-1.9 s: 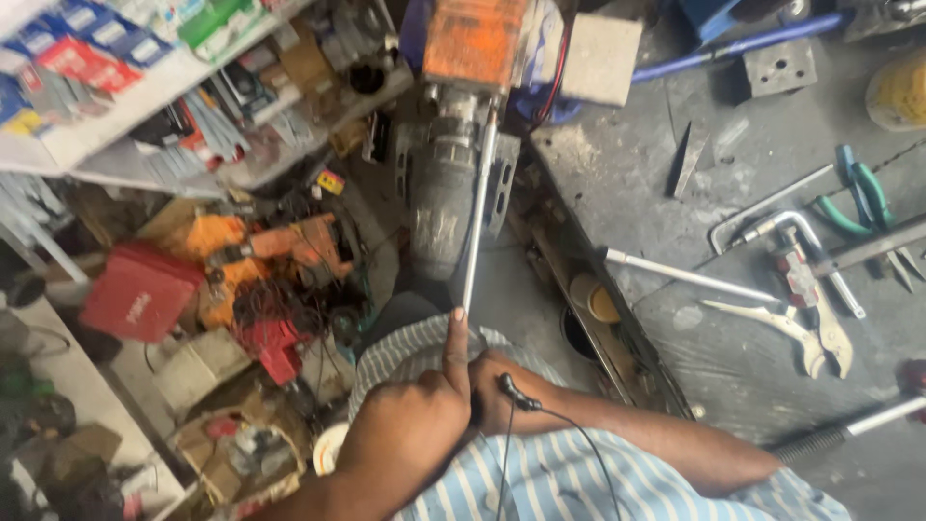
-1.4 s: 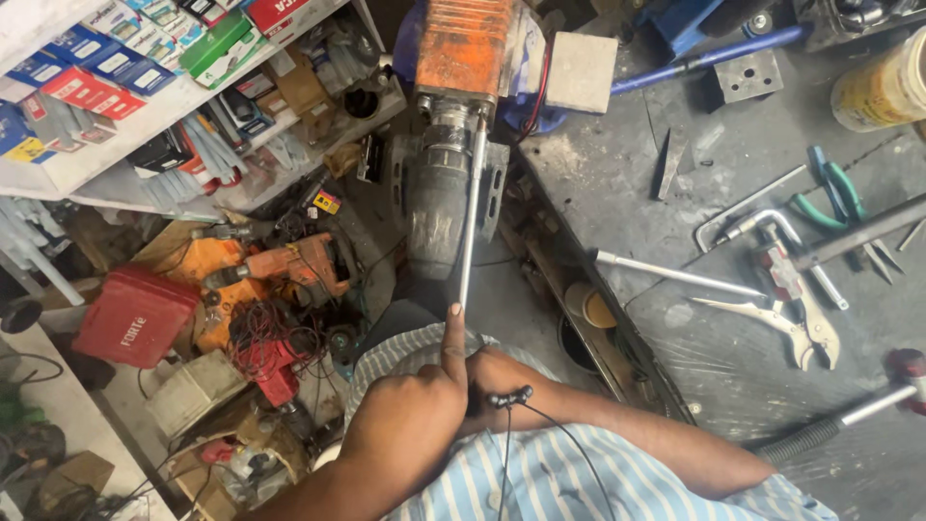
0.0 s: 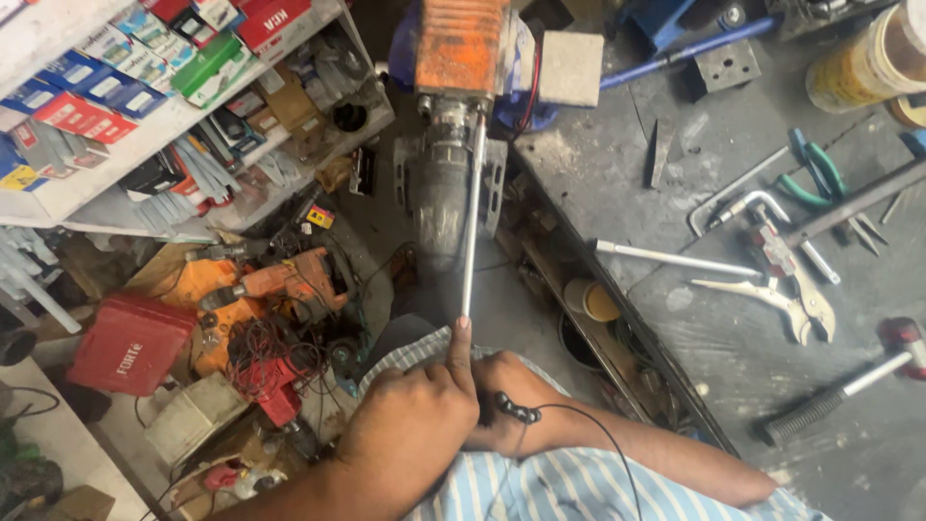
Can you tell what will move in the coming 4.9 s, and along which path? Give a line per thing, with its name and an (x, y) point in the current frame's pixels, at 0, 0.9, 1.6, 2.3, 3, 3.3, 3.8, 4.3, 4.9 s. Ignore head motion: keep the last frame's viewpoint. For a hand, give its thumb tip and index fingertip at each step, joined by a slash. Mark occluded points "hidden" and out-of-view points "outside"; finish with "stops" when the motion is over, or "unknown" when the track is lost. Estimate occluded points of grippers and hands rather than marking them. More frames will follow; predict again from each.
long T-handle wrench: (469, 260) (469, 265) (480, 254) (478, 252) (474, 243) (524, 283) (865, 512) outside outside
left hand: (438, 388)/(454, 323) (428, 373)/(450, 299) (462, 346)/(465, 315) (457, 349)/(456, 327) (454, 334)/(454, 312) (490, 374)/(518, 328) (458, 173)/(441, 151) (439, 150)/(376, 75) (474, 156)/(397, 85)
right hand: (452, 436)/(466, 402) (454, 414)/(461, 375) (451, 367)/(483, 284) (465, 362)/(483, 272) (438, 362)/(464, 283) (493, 372)/(526, 307) (695, 469)/(773, 505) (774, 391)/(842, 381) (758, 294)/(800, 253)

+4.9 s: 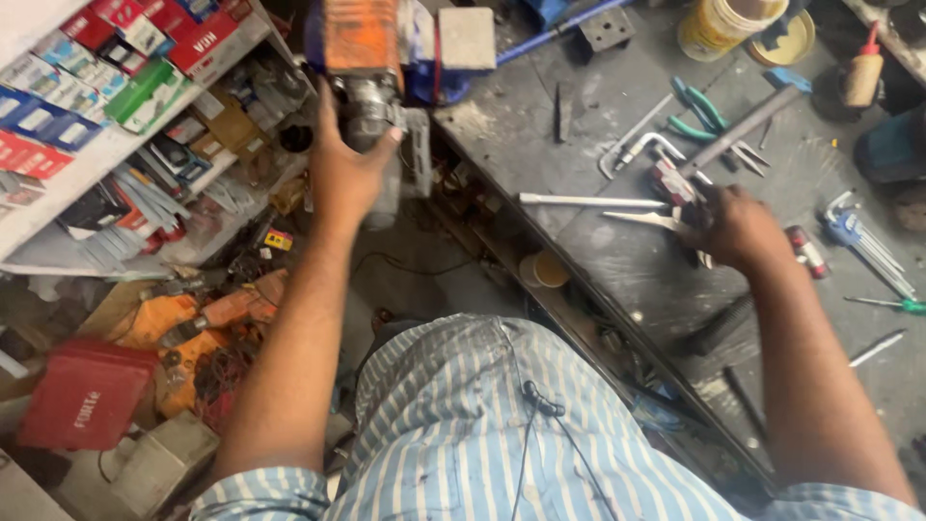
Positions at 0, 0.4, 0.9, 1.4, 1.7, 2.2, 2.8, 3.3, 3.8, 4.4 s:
silver locking pliers: (680, 223) (728, 239) (678, 155) (478, 80) (493, 92) (428, 50) (411, 58) (443, 47) (577, 142) (575, 132)
left hand: (397, 135)/(316, 77) (413, 152)/(350, 99) (412, 169)/(353, 112) (385, 158)/(316, 101) (477, 206)/(428, 137) (437, 112)/(369, 61) (425, 106)/(369, 79) (427, 118)/(371, 77) (556, 184)/(547, 120) (590, 218)/(603, 183)
right hand: (674, 232)/(702, 191) (724, 276)/(750, 244) (732, 158)/(740, 140) outside outside (460, 32)/outside (423, 27)/outside outside (633, 90)/(611, 95) (704, 266)/(743, 252)

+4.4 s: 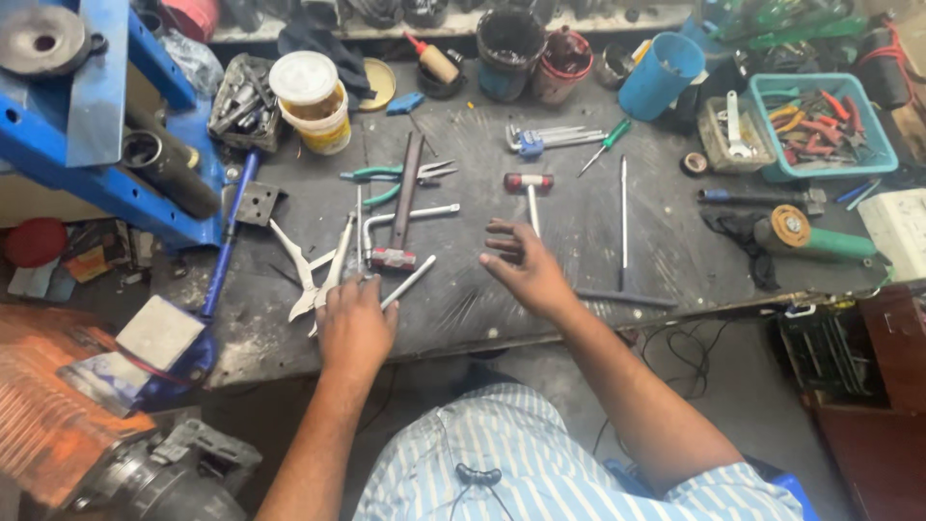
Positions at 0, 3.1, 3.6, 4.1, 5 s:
yellow and red gas canister: hidden hidden hidden (556, 139) (518, 308)

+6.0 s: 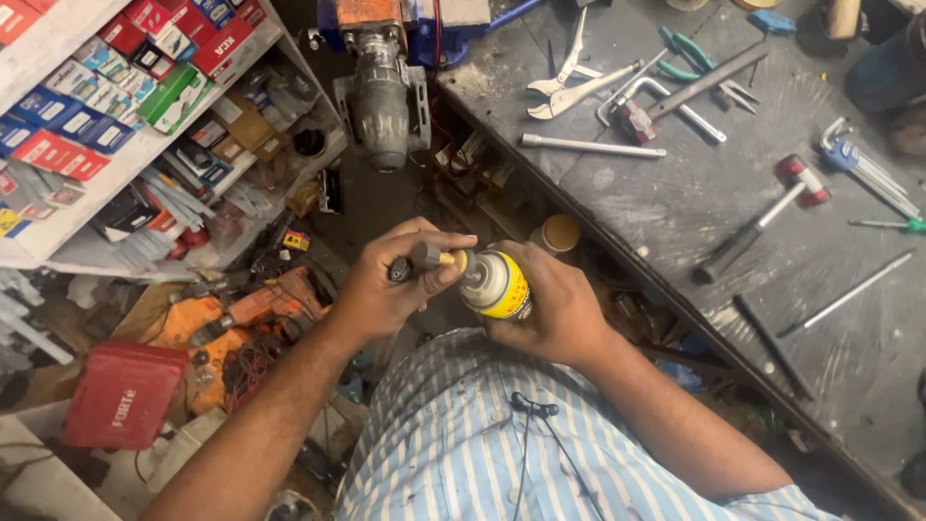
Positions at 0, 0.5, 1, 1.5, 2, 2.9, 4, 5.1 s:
yellow and red gas canister: (499, 287) (457, 309) (506, 360) (519, 286) (534, 261) (526, 257) (534, 253) (437, 218)
brass and steel torch head: (438, 259) (410, 272) (483, 315) (539, 211) (541, 203) (560, 231) (564, 204) (430, 140)
small dark lighter: (398, 271) (381, 283) hidden hidden hidden (534, 106) (499, 200) (399, 233)
left hand: (457, 272)/(470, 243) (426, 290)/(444, 271) (484, 356)/(540, 289) (510, 306)/(524, 269) (513, 311)/(527, 281) (545, 124)/(550, 103) (491, 198)/(515, 176) (434, 231)/(425, 195)
right hand: (492, 325)/(498, 246) (442, 342)/(461, 272) (495, 403)/(473, 324) (481, 305)/(504, 260) (504, 310)/(523, 278) (519, 304)/(508, 276) (504, 286)/(529, 260) (437, 260)/(437, 218)

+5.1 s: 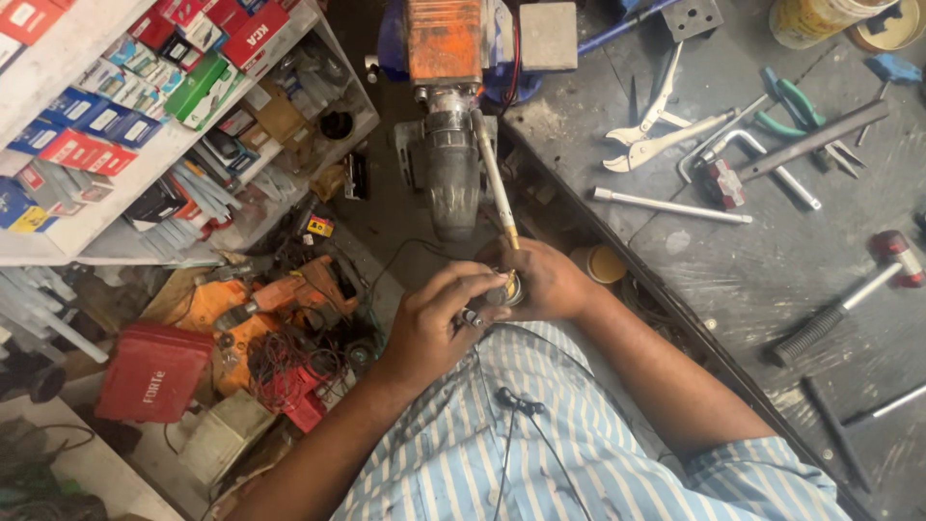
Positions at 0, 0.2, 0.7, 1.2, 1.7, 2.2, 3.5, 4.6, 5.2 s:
yellow and red gas canister: (502, 287) (514, 285) (601, 240) (626, 166) (656, 148) (680, 91) (672, 111) (639, 115) (641, 122)
brass and steel torch head: (501, 200) (507, 202) (545, 156) (574, 105) (587, 93) (583, 54) (575, 68) stops
small dark lighter: (469, 318) (473, 313) (545, 259) (607, 214) (667, 201) (683, 115) (686, 101) (493, 280) (423, 396)
left hand: (506, 317)/(500, 280) (509, 335)/(484, 274) (596, 278)/(574, 219) (618, 223)/(591, 196) (661, 189)/(662, 118) (655, 80)/(695, 23) (688, 69)/(696, 40) (520, 270)/(512, 265) (439, 378)/(427, 378)
right hand: (493, 318)/(495, 273) (495, 306)/(496, 267) (603, 279)/(593, 217) (609, 176)/(631, 115) (635, 165)/(660, 101) (656, 96)/(645, 44) (638, 115)/(661, 55) (637, 125)/(643, 58) (636, 127)/(643, 64)

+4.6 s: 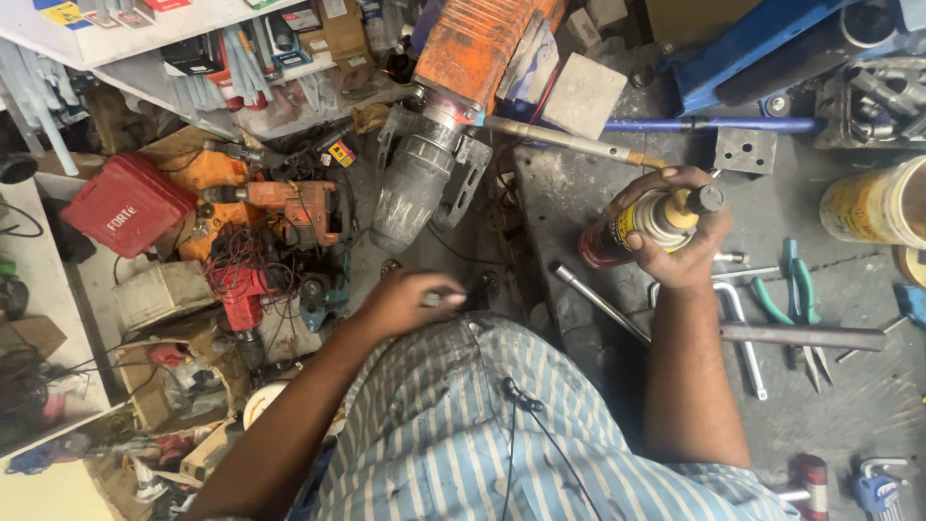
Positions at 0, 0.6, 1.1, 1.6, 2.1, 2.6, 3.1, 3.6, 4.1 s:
small dark lighter: (435, 298) (328, 363) (338, 345) (342, 347) (342, 349) (342, 350) (342, 350) (344, 350) (348, 332)
left hand: (464, 303)/(462, 293) (351, 355)/(342, 348) (360, 340)/(356, 337) (360, 344)/(357, 338) (360, 346)/(360, 342) (361, 346)/(359, 342) (360, 347)/(359, 342) (364, 346)/(361, 341) (365, 329)/(360, 321)

